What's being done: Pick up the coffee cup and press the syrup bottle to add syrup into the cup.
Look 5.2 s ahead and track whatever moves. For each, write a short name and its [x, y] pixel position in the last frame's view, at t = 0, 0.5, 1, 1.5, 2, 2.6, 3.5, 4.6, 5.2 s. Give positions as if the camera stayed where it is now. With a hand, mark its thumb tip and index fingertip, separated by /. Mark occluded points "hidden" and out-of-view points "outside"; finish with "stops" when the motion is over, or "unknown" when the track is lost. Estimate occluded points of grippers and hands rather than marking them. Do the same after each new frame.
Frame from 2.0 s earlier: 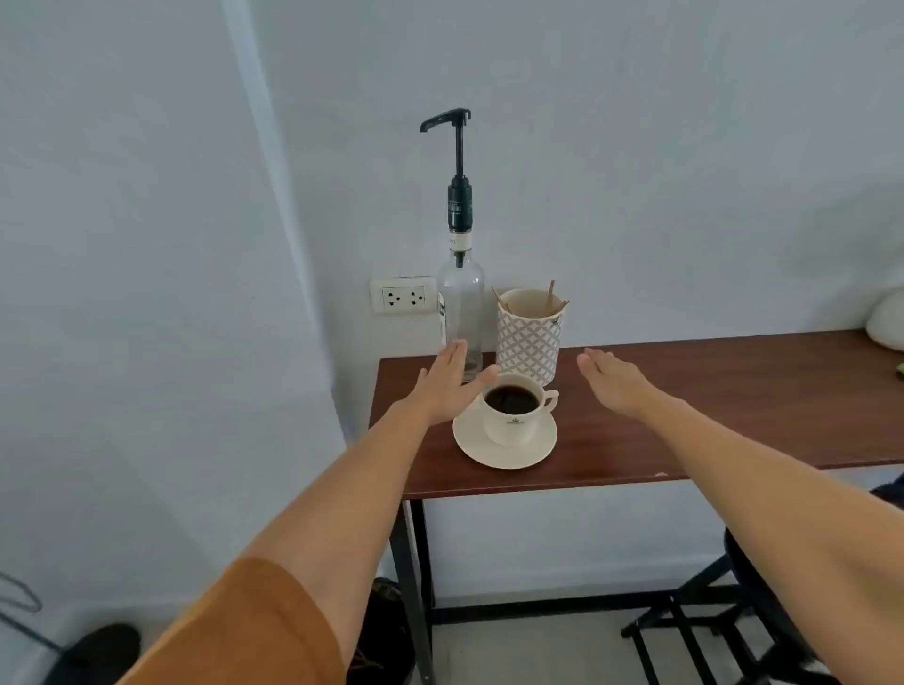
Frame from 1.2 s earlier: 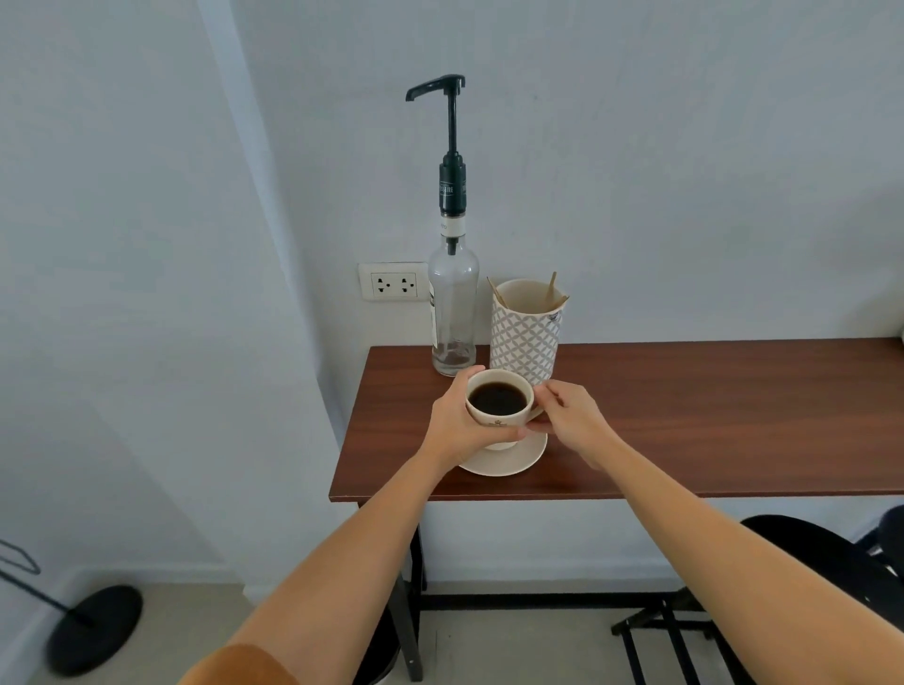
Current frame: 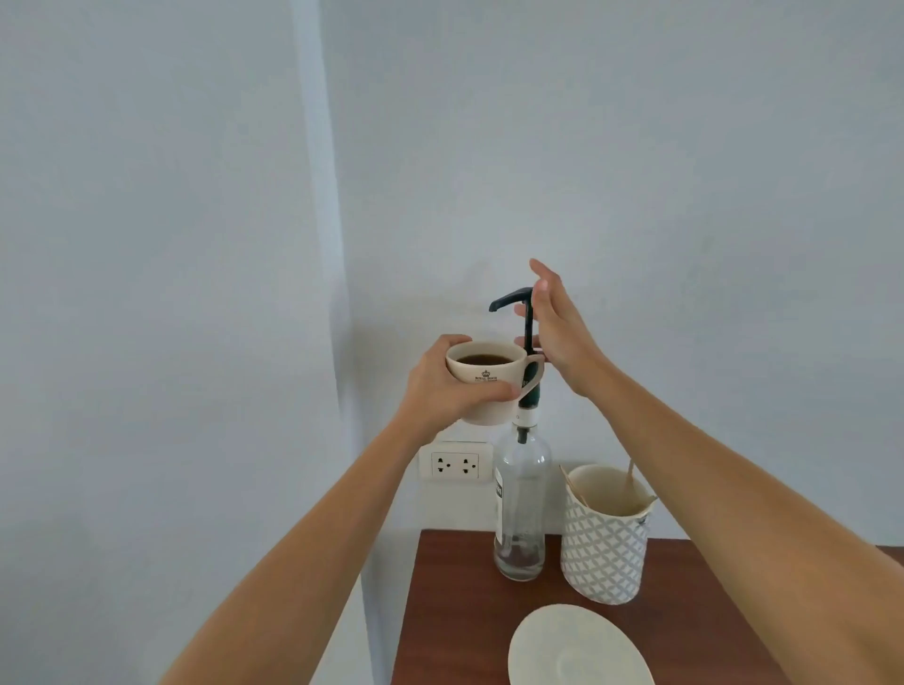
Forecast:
left hand: [518, 389]/[479, 344] [521, 371]/[483, 331] stops
right hand: [541, 277]/[527, 261] [520, 285]/[513, 298] [523, 281]/[514, 295] [525, 285]/[514, 302] [527, 287]/[514, 304] [530, 292]/[516, 307] [531, 300]/[515, 313] [529, 287]/[516, 303] [529, 292]/[514, 308]

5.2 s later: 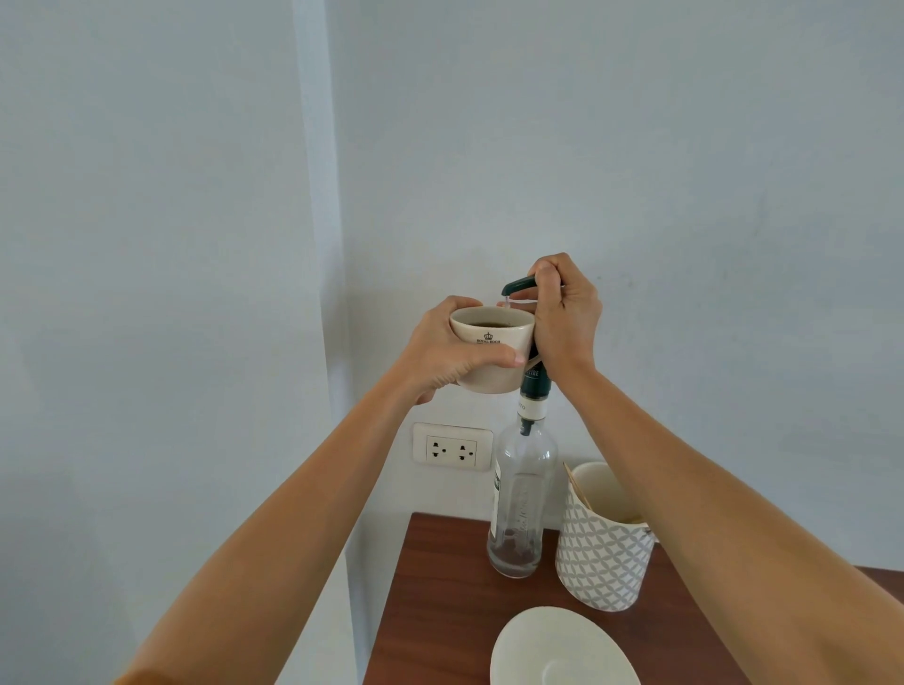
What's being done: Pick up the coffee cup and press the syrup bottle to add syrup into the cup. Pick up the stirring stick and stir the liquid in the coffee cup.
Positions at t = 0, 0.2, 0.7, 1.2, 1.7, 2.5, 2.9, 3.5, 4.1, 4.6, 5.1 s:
white coffee cup: [492, 347] [492, 349] [493, 349] [494, 344] [520, 441] [572, 616] [576, 656] stops
wooden stirring stick: hidden hidden hidden hidden hidden hidden hidden [651, 517] [629, 598] [580, 608] [601, 625]
left hand: [523, 356]/[491, 308] [525, 357]/[491, 309] [524, 358]/[491, 311] [530, 352]/[492, 303] [560, 457]/[521, 392] outside/[573, 569] outside/[579, 605] outside/[570, 594] stops
right hand: [546, 268]/[528, 285] [547, 272]/[529, 287] [545, 280]/[528, 292] [542, 258]/[523, 271] [586, 386]/[564, 418] [626, 583]/[589, 585] [622, 616]/[589, 620] [652, 498]/[651, 501] [669, 527]/[677, 538] [558, 579]/[566, 569] [584, 598]/[592, 619]

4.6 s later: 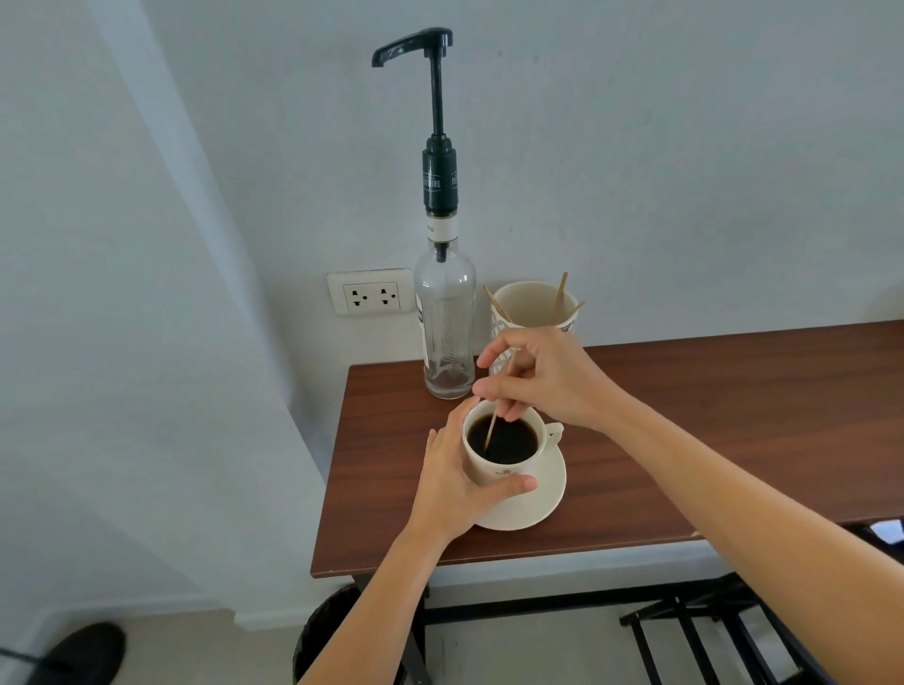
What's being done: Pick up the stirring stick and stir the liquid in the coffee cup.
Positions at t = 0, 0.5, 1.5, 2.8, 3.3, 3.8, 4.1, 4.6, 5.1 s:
wooden stirring stick: [500, 400] [519, 408] [520, 378] [495, 393] [521, 381] [514, 401] [526, 389] [496, 394] [534, 375]
right hand: [479, 381]/[487, 372] [503, 391]/[510, 405] [503, 360]/[522, 380] [483, 380]/[489, 404] [507, 362]/[524, 386] [499, 381]/[510, 404] [512, 366]/[527, 390] [485, 379]/[489, 401] [523, 355]/[537, 378]

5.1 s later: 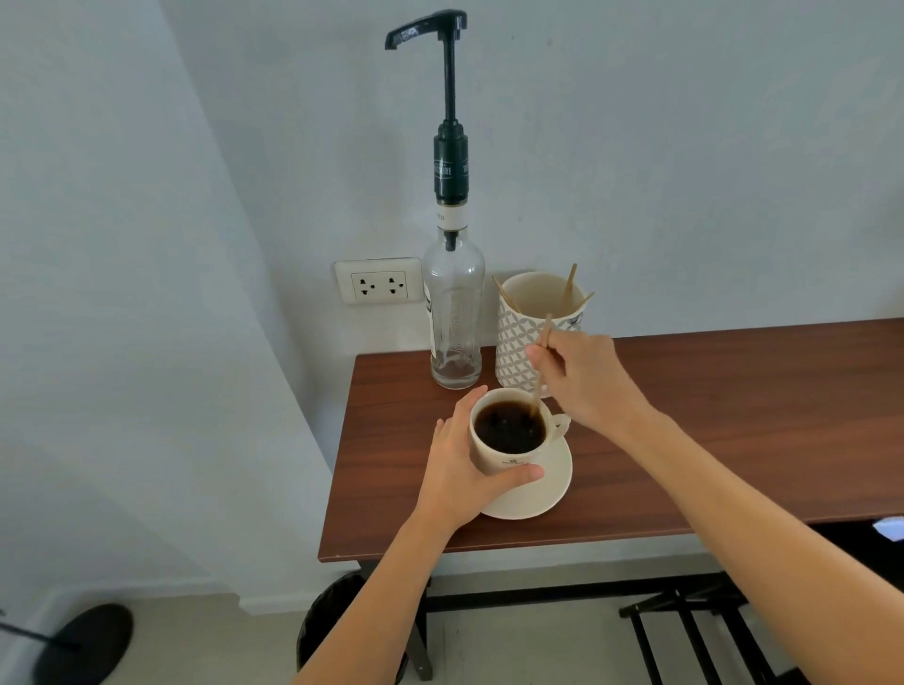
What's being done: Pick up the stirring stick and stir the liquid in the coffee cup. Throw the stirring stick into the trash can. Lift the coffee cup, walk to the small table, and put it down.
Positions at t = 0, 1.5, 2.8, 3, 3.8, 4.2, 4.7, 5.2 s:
white coffee cup: [510, 431] [511, 431] [511, 437] [511, 437] [511, 437] [511, 437] [511, 437] [512, 453]
wooden stirring stick: [542, 366] [520, 389] [584, 327] [440, 361] hidden hidden hidden hidden
left hand: [547, 467]/[495, 386] [547, 466]/[495, 386] [397, 396]/[377, 369] [234, 409]/[224, 401] [214, 409]/[160, 396] [259, 402]/[212, 370] [482, 471]/[452, 426] [483, 494]/[455, 447]
right hand: [532, 346]/[546, 369] [507, 368]/[518, 394] [611, 291]/[587, 319] [460, 328]/[439, 356] [265, 524]/[269, 532] [299, 447]/[299, 445] [559, 479]/[568, 465] [550, 492]/[569, 473]

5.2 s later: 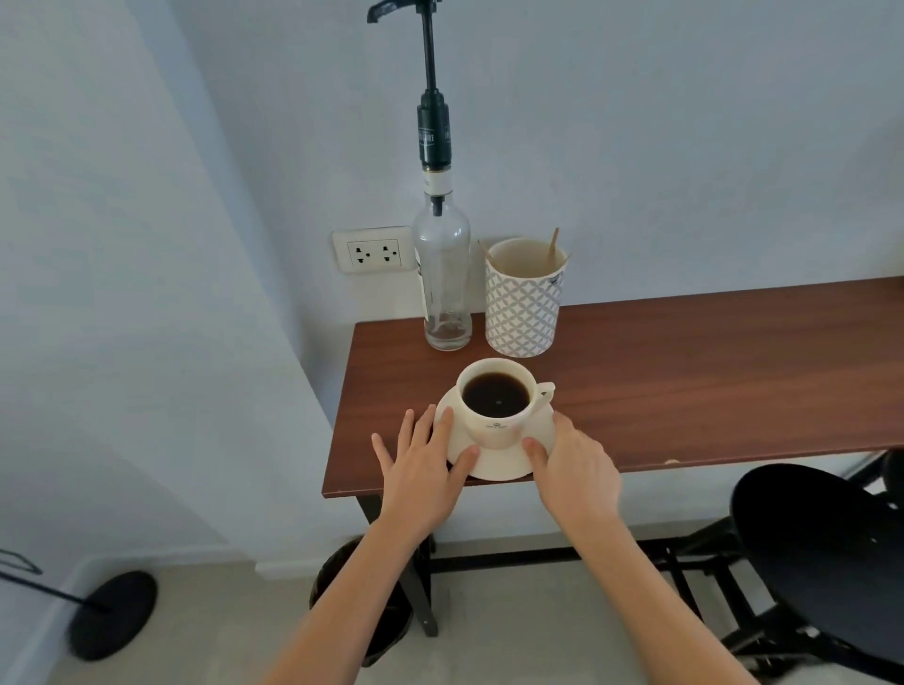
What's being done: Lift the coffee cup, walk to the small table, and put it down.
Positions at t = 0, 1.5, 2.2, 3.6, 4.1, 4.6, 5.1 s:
white coffee cup: [497, 403] outside hidden hidden hidden hidden hidden
white saucer: [496, 435] outside hidden hidden hidden hidden hidden
left hand: [470, 437]/[446, 398] outside unknown
right hand: [530, 433]/[549, 418] outside/[294, 619] unknown

